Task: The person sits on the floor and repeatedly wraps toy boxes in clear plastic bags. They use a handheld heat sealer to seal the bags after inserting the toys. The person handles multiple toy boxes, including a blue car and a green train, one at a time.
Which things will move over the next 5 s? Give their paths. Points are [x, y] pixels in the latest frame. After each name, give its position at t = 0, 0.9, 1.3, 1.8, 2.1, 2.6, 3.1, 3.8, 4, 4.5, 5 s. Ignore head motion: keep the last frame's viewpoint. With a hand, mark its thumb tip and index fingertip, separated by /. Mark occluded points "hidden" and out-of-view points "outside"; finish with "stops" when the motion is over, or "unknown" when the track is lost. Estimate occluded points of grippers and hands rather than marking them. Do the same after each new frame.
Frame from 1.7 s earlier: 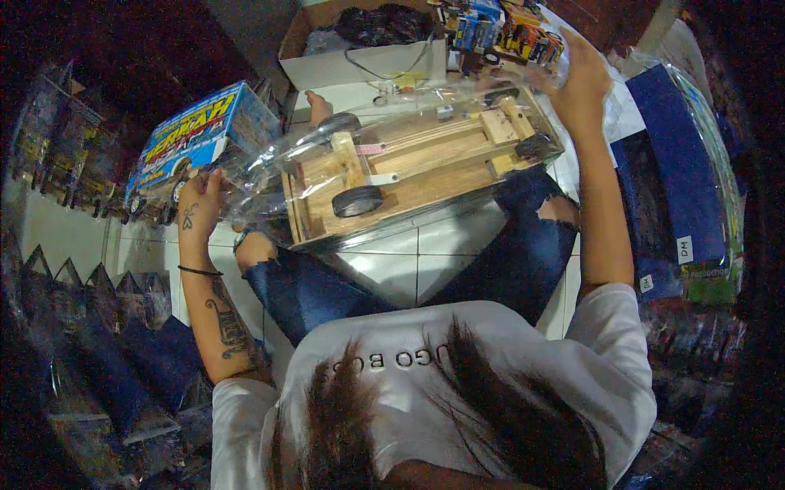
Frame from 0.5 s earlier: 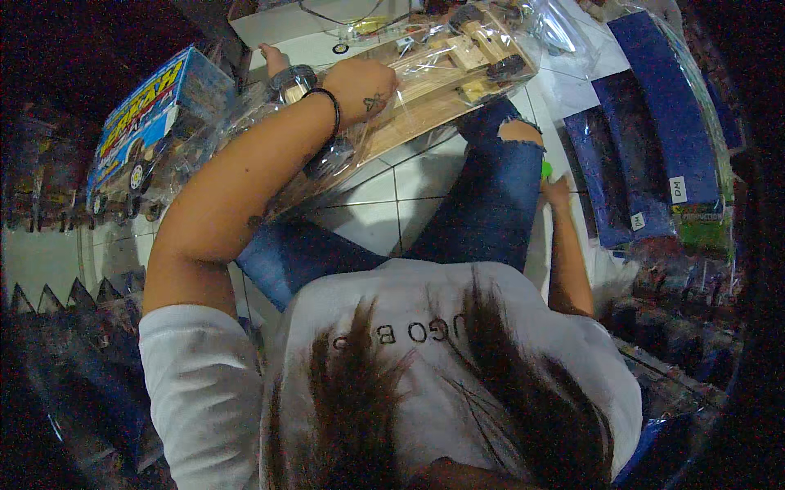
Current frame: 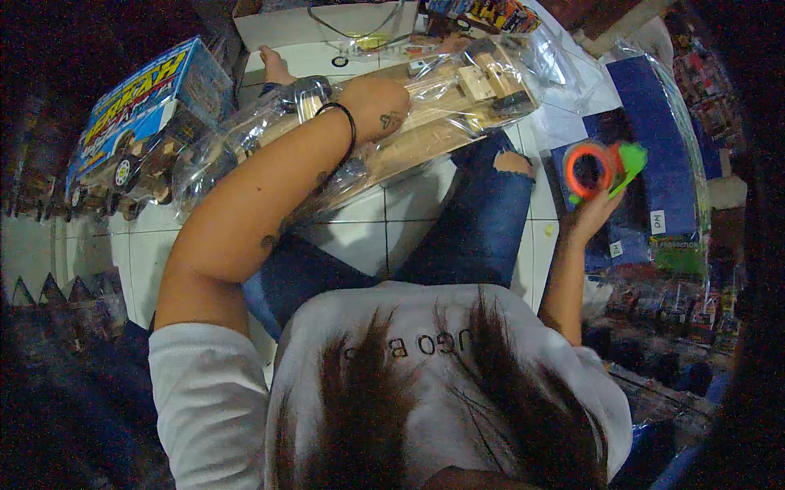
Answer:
green toy truck in clear plastic: [386, 129] [373, 134] [371, 136] [379, 134] [386, 124] [389, 119] [376, 107] [405, 160] [412, 174] [421, 232] [426, 231]
green and orange tape dispenser: [601, 171] [426, 42] [429, 46] [489, 196] [428, 224] [529, 205] stops
left hand: [397, 109]/[386, 111] [405, 108]/[404, 109] [408, 109]/[400, 110] [415, 99]/[401, 97] [406, 95]/[388, 95] [416, 73]/[397, 74] [359, 7]/[371, 34] [272, 113]/[292, 92] [301, 29]/outside [382, 107]/[414, 79] [421, 282]/[439, 229]
right hand: [587, 177]/[606, 166] [406, 22]/[420, 19] [415, 39]/[412, 26] [499, 215]/[501, 173] [443, 235]/[443, 207] [528, 209]/[545, 198] [438, 117]/[486, 87] [501, 4]/outside outside [460, 130]/[451, 91] [553, 196]/[579, 180]

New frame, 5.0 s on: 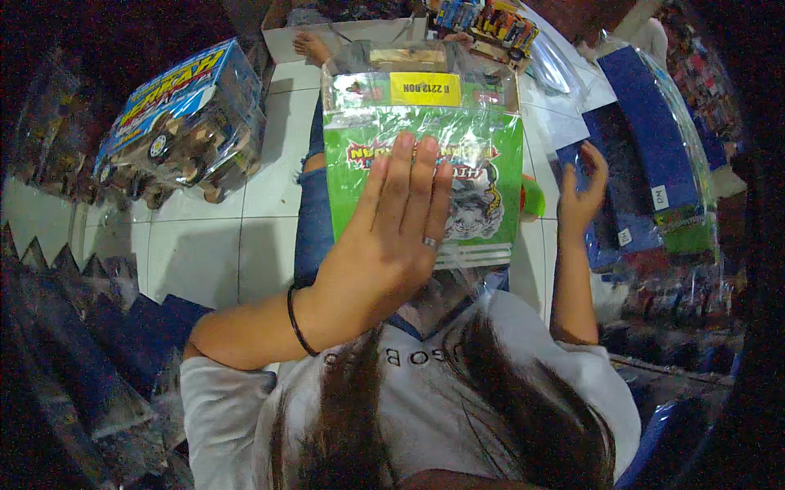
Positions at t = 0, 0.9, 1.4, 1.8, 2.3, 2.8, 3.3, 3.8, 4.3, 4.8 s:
green toy truck in clear plastic: [423, 171] [445, 197] [424, 173] [431, 163] [450, 60] [448, 67] [474, 120] [476, 139] [497, 186] [472, 162]
green and orange tape dispenser: [532, 198] [298, 152] [541, 174] [553, 198] [555, 185] [555, 185] hidden hidden hidden hidden
left hand: [421, 223]/[434, 167] [433, 207]/[450, 149] [424, 213]/[440, 161] [410, 257]/[451, 197] [493, 23]/outside [397, 13]/outside [406, 146]/[302, 31] [407, 202]/[423, 5] [492, 298]/[545, 59] [473, 300]/[514, 165]
right hand: [554, 178]/[577, 162] [315, 143]/[230, 135] [626, 186]/[593, 147] [553, 197]/[544, 182] [550, 166]/[557, 157] [552, 52]/[495, 26] outside [489, 251]/[482, 107] [468, 286]/[475, 150] [516, 191]/[540, 177]

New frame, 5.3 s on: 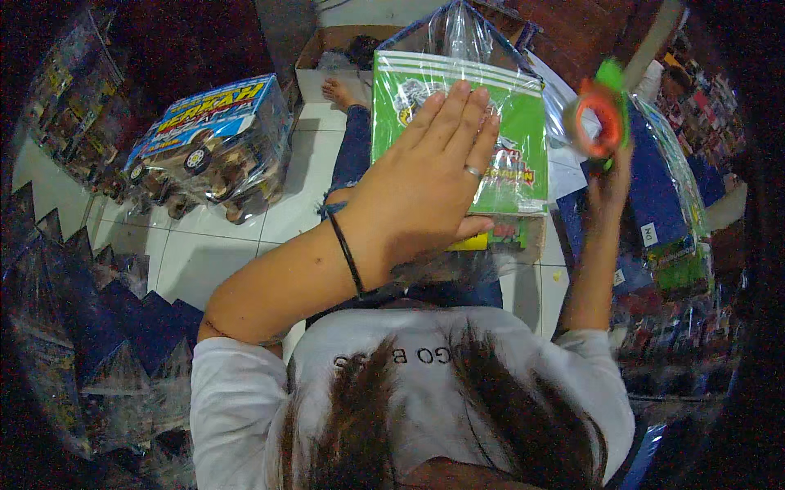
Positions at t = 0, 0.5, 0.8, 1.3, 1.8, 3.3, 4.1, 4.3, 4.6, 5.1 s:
green toy truck in clear plastic: [460, 135] [462, 150] [462, 156] [451, 150] [461, 166] [376, 93] [330, 184] [317, 182] [294, 172] [252, 182]
green and orange tape dispenser: [599, 116] [362, 71] [408, 60] [581, 128] [544, 226] hidden hidden hidden hidden hidden
left hand: [483, 222]/[500, 114] [481, 232]/[493, 121] [491, 233]/[493, 127] [463, 257]/[484, 156] [425, 281]/[382, 134] [434, 179]/[462, 154] [282, 173]/[272, 166] [246, 167]/[245, 167] [235, 155]/[245, 152] [247, 139]/[251, 138]
right hand: [604, 148]/[606, 129] [577, 121]/[537, 64] [613, 156]/[591, 106] [643, 181]/[612, 137] [545, 231]/[540, 214] [392, 46]/[384, 57] [314, 149]/[277, 123] [329, 144]/[310, 123] [285, 116]/[293, 112] [268, 124]/[273, 117]

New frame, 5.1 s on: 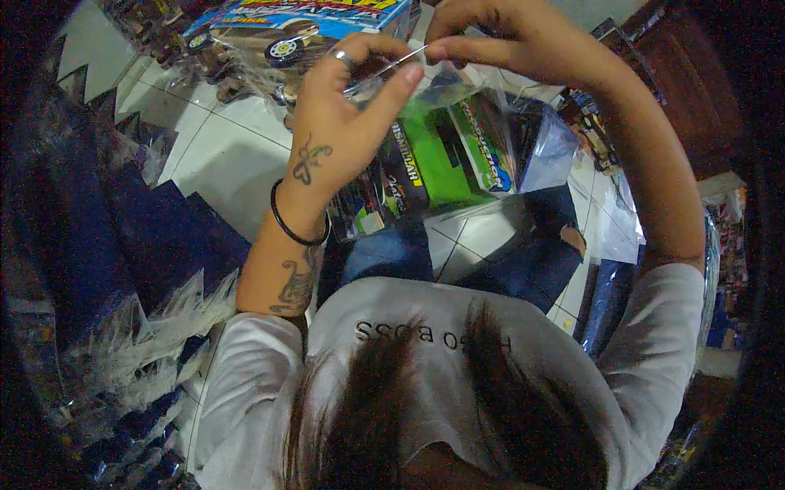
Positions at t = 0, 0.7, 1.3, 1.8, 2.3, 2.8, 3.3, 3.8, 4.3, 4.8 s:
green toy truck in clear plastic: [442, 153] [436, 160] [443, 163] [442, 166] [451, 157] [437, 158] [462, 150] [456, 154] [449, 155] [464, 155]
left hand: [403, 63]/[401, 63] [415, 70]/[411, 63] [427, 78]/[418, 68] [427, 94]/[410, 83] [365, 106]/[347, 88] [426, 83]/[421, 90] [419, 115]/[410, 98] [396, 116]/[388, 95] [424, 97]/[424, 104] [428, 115]/[423, 112]
right hand: [444, 63]/[444, 55] [441, 78]/[436, 73] [451, 79]/[464, 75] [456, 91]/[455, 71] [454, 102]/[448, 84] [452, 92]/[450, 74] [490, 95]/[483, 73] [456, 114]/[460, 107] [461, 111]/[457, 94] [472, 118]/[465, 96]

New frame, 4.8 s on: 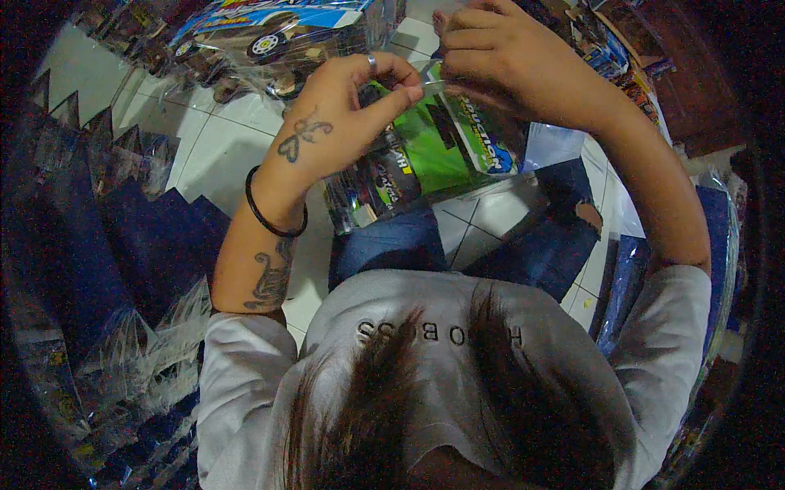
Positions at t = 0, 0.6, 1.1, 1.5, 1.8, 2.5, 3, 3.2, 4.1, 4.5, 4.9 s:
green toy truck in clear plastic: [448, 141] [442, 144] [441, 145] [463, 133] [451, 140] [440, 149] [455, 147] [466, 137] [453, 143] [463, 129] [442, 148]
green and orange tape dispenser: hidden hidden hidden hidden hidden hidden hidden hidden hidden [586, 266] [572, 241]
left hand: [415, 96]/[412, 94] [362, 121]/[343, 103] [425, 90]/[431, 102] [425, 107]/[420, 97] [378, 135]/[366, 123] [424, 97]/[425, 103] [424, 123]/[417, 112] [418, 127]/[413, 120] [360, 163]/[354, 150] [404, 208]/[398, 139] [439, 222]/[430, 150]
right hand: [465, 95]/[455, 71] [446, 107]/[452, 94] [468, 100]/[449, 82] [504, 82]/[509, 70] [461, 116]/[459, 95] [461, 110]/[449, 91] [469, 106]/[465, 89] [521, 60]/[528, 44] [407, 186]/[390, 153] [436, 191]/[431, 155] [559, 248]/[563, 258]

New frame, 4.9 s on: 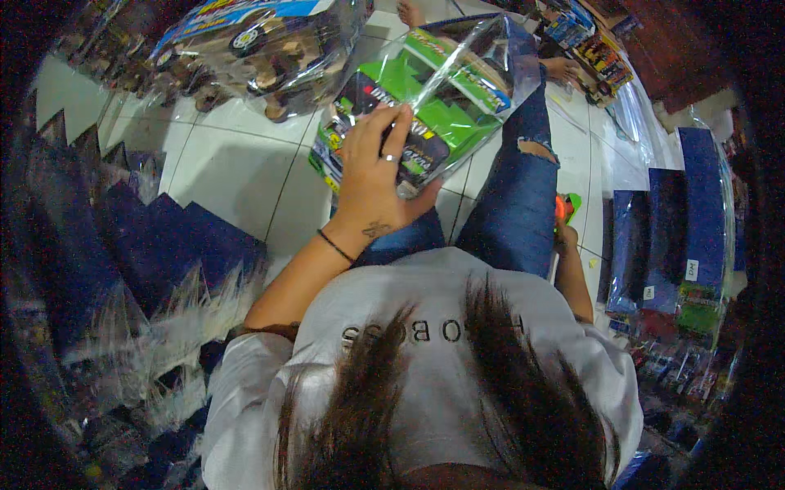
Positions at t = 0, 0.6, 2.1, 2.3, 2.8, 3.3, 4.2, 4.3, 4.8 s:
green toy truck in clear plastic: [423, 108] [436, 109] [437, 103] [428, 106] [424, 84] [448, 52] outside outside outside
green and orange tape dispenser: [565, 207] [345, 63] [526, 175] [587, 189] hidden hidden [560, 214] stops
left hand: [431, 182]/[411, 108] [437, 189]/[433, 117] [448, 175]/[478, 135] [443, 182]/[464, 150] [364, 156]/[292, 120] [260, 42]/[226, 53] outside outside [706, 211]/[672, 173]
right hand: [554, 216]/[560, 226] [353, 45]/[364, 20] [539, 219]/[537, 182] [586, 198]/[603, 188] [541, 72]/[535, 78] [623, 92]/[603, 76] outside [551, 75]/[567, 37] [719, 218]/[719, 238]

